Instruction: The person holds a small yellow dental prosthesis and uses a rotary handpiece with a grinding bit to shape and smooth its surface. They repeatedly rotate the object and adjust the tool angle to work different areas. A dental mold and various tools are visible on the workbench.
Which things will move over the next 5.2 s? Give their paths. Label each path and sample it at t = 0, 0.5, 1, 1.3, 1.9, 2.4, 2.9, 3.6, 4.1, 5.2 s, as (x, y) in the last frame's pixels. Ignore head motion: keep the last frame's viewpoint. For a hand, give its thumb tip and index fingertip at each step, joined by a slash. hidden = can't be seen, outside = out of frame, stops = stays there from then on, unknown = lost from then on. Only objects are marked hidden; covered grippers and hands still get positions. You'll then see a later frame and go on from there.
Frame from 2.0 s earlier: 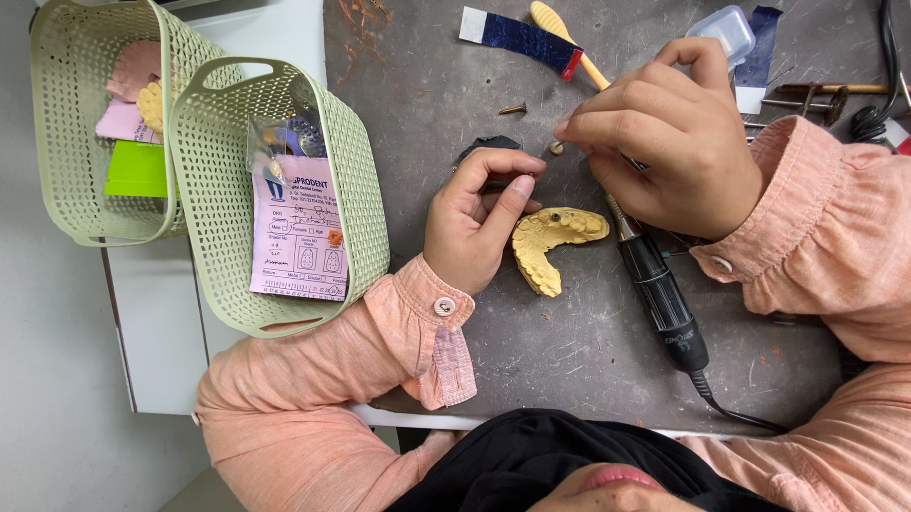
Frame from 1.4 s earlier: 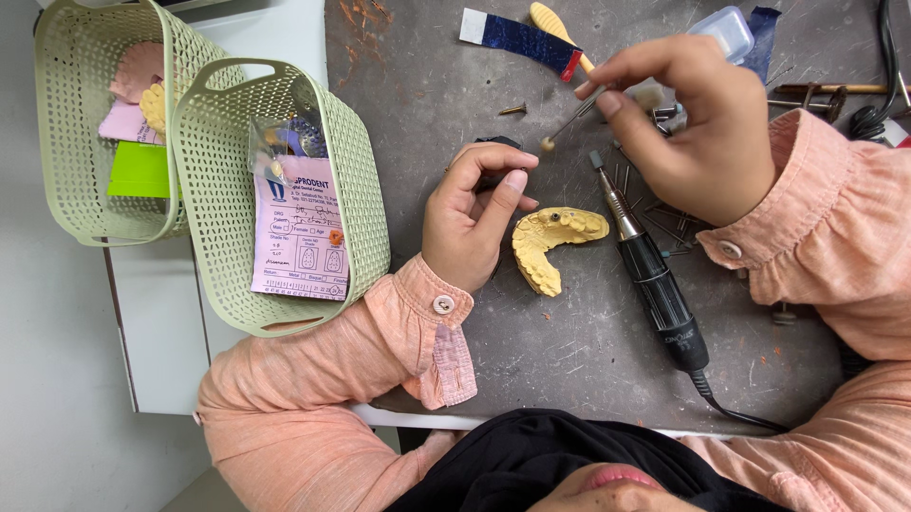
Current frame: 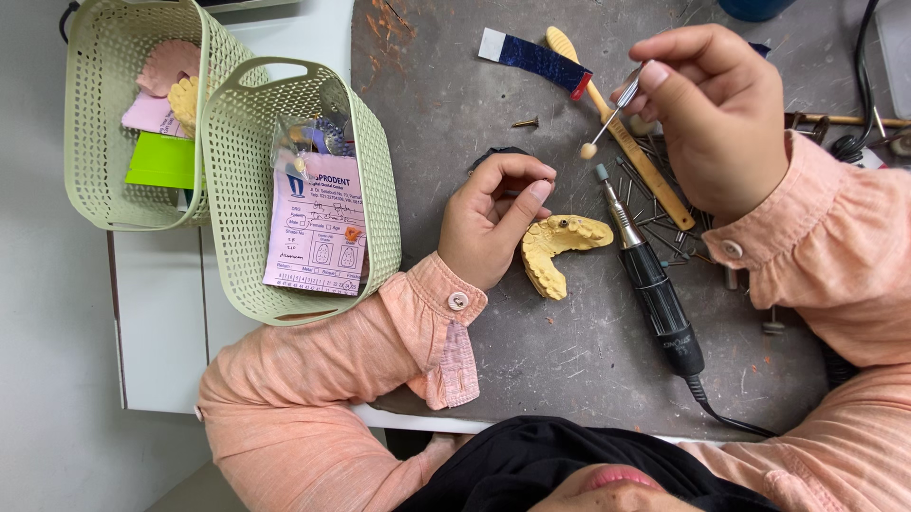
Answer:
small tooth-colored dental crown: (588, 151) (560, 167) (551, 159) (551, 175) (534, 172) (520, 163) (541, 218) (581, 327) (587, 324) (590, 327)
thin silver metal hand tool: (625, 98) (598, 149) (595, 171) (585, 182) (583, 183) (609, 140) (578, 231) (566, 235) stops
left hand: (542, 190)/(545, 175) (540, 187)/(545, 170) (539, 186)/(543, 167) (535, 180)/(540, 163) (523, 172)/(529, 158) (510, 168)/(514, 153) (560, 290)/(560, 291) (574, 325)/(583, 340) (585, 319)/(594, 333) (585, 321)/(596, 337)
right hand: (651, 72)/(644, 60) (615, 144)/(612, 127) (589, 177)/(601, 155) (589, 193)/(605, 175) (588, 197)/(601, 185) (636, 154)/(642, 134) (622, 265)/(605, 261) (619, 282)/(598, 277) (617, 279)/(583, 270) (619, 276)/(590, 268)

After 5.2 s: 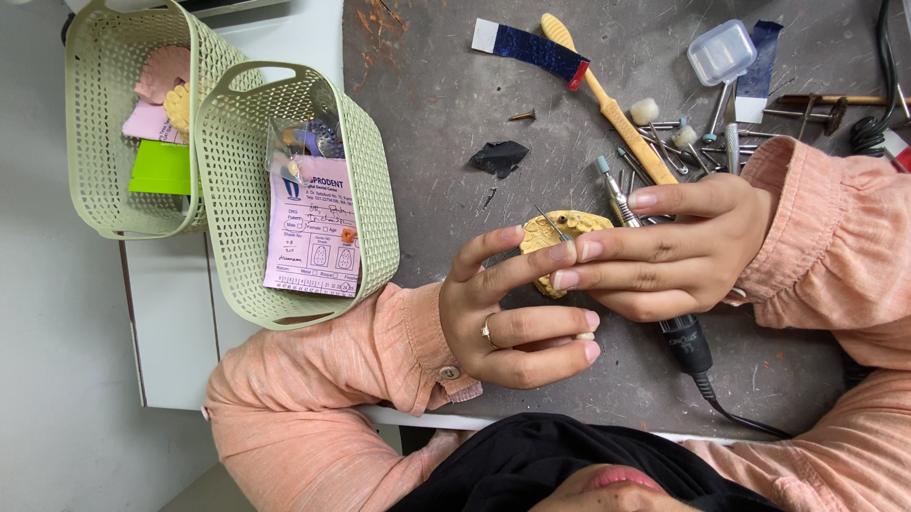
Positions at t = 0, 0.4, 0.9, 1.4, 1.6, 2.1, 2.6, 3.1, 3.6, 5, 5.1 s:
thin silver metal hand tool: (565, 238) (565, 237) (565, 237) (571, 262) (566, 263) (563, 264) (601, 297) (630, 286) (630, 287) (614, 206) (610, 200)
left hand: (580, 329)/(590, 349) (579, 330)/(588, 349) (578, 331)/(591, 348) (584, 329)/(598, 347) (583, 334)/(596, 347) (589, 336)/(601, 344) (584, 328)/(600, 344) (581, 345)/(594, 346) (577, 349)/(593, 353) (593, 339)/(599, 348) (589, 331)/(600, 341)
right hand: (617, 281)/(587, 272) (617, 280)/(591, 274) (616, 283)/(591, 274) (647, 284)/(631, 309) (628, 282)/(625, 312) (623, 288)/(618, 313) (625, 274)/(621, 310) (645, 293)/(673, 315) (634, 301)/(662, 319) (593, 242)/(590, 232) (593, 230)/(594, 224)

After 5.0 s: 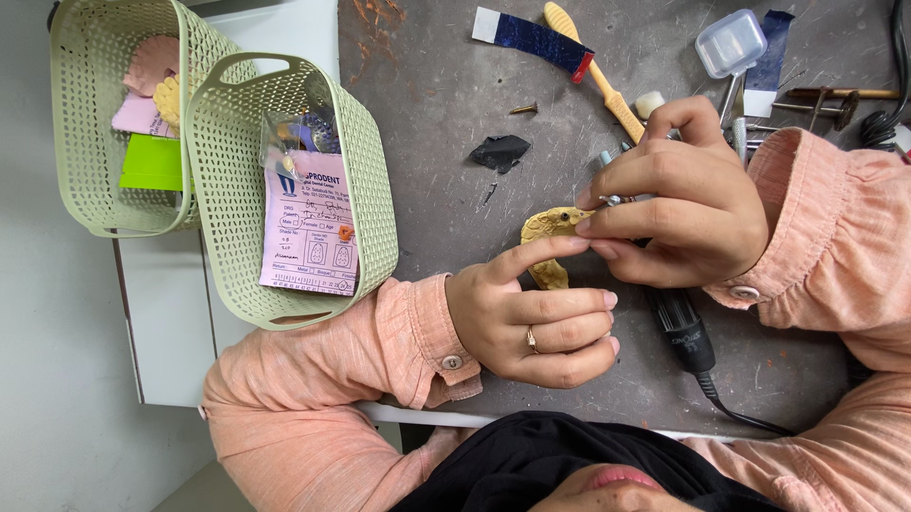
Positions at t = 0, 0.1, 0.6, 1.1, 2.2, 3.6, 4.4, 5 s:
small tooth-colored dental crown: hidden hidden (541, 177) (557, 191) (583, 169) (588, 161) (589, 161) (584, 168)
thin silver metal hand tool: (615, 201) (612, 194) (620, 176) (609, 172) (631, 152) stops
left hand: (594, 336)/(600, 345) (589, 328)/(601, 338) (529, 181)/(532, 165) (545, 194)/(545, 178) (558, 203)/(554, 188) (565, 227)/(563, 217) (567, 239)/(567, 228) (559, 210)/(552, 200)
right hand: (594, 237)/(591, 227) (594, 225)/(595, 219) (595, 188)/(588, 174) (563, 204)/(577, 175) (591, 182)/(603, 157) (596, 172)/(604, 147) (594, 172)/(604, 149) (590, 179)/(600, 152)

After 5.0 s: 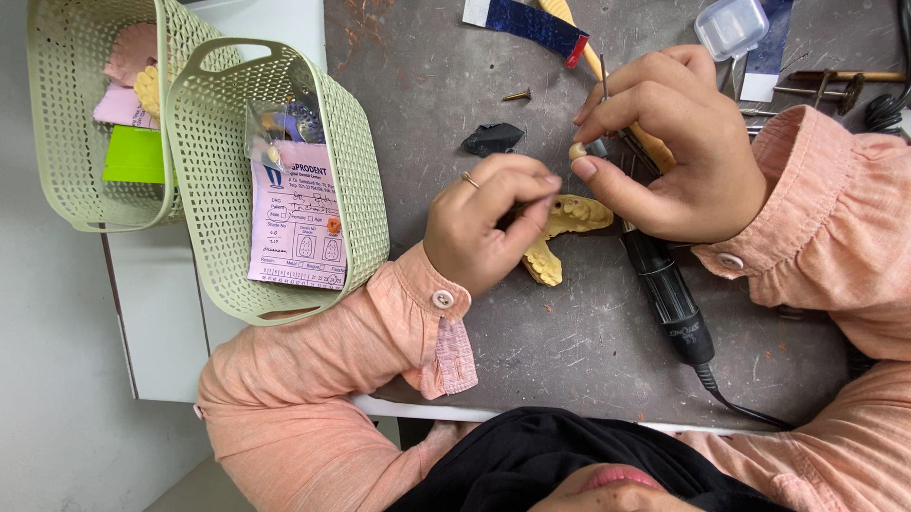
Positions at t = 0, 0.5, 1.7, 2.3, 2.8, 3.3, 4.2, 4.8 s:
small tooth-colored dental crown: (576, 152) (566, 160) (557, 174) (555, 171) (564, 184) (566, 173) (575, 132) (572, 135)
thin silver metal hand tool: (621, 134) (603, 148) (582, 124) (589, 128) (594, 144) (600, 139) (608, 85) (605, 85)
left hand: (553, 197)/(545, 186) (532, 174)/(531, 158) (541, 186)/(541, 169) (538, 179)/(537, 162) (548, 190)/(546, 176) (545, 187)/(543, 169) (528, 159)/(530, 139) (527, 160)/(530, 139)
right hand: (583, 164)/(593, 135) (574, 178)/(574, 148) (574, 191)/(569, 166) (567, 215)/(572, 157) (559, 192)/(580, 166) (569, 186)/(579, 159) (572, 156)/(592, 128) (573, 160)/(591, 131)

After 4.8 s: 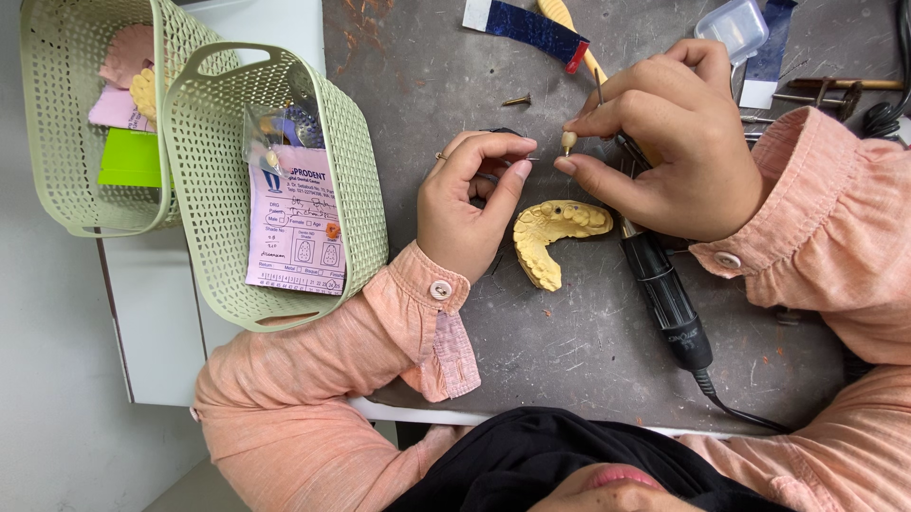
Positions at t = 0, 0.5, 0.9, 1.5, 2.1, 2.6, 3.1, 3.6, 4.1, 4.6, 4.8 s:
small tooth-colored dental crown: (568, 141) (566, 142) (564, 145) (559, 162) (555, 162) (550, 158) (548, 165) (532, 150) stops
thin silver metal hand tool: (599, 92) (596, 95) (595, 101) (587, 122) (585, 125) (587, 111) (587, 113) (568, 150) (543, 156) stops
left hand: (524, 165)/(526, 145) (521, 164)/(537, 133) (528, 175)/(535, 129) (543, 173)/(547, 146) (547, 180)/(545, 146) (545, 177)/(551, 135) (547, 184)/(547, 147) (531, 167)/(528, 132) stops
right hand: (569, 166)/(586, 137) (568, 167)/(584, 139) (566, 168)/(578, 140) (558, 184)/(576, 154) (568, 175)/(584, 157) (566, 163)/(575, 144) (565, 171)/(577, 153) (576, 169)/(564, 138) (572, 164)/(564, 153) (580, 157)/(564, 151) (594, 163)/(566, 157)

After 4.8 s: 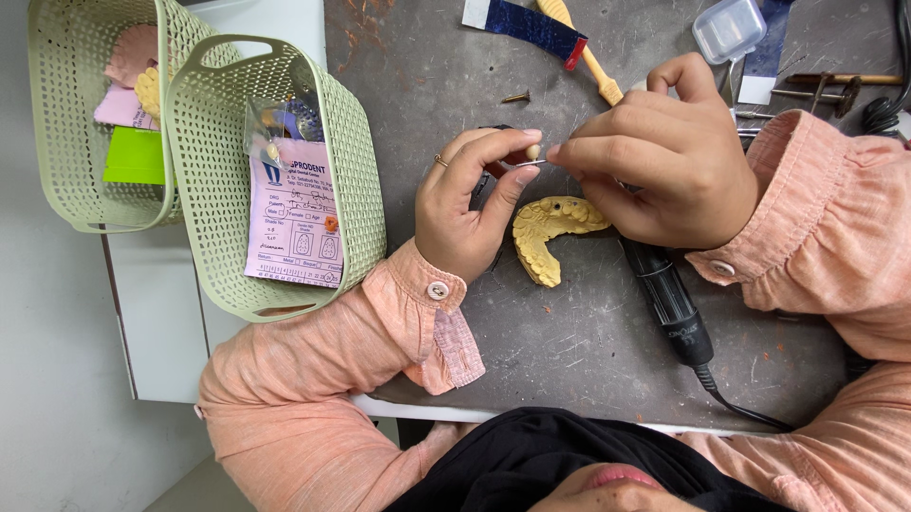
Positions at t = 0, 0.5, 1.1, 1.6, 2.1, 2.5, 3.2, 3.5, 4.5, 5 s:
right hand: (594, 163)/(566, 157) (593, 156)/(568, 150) (593, 162)/(570, 155) (589, 153)/(575, 149) (587, 162)/(566, 157) (586, 155)/(569, 149) (575, 157)/(568, 152) (576, 160)/(570, 155) (576, 174)/(572, 163) (575, 173)/(571, 162)

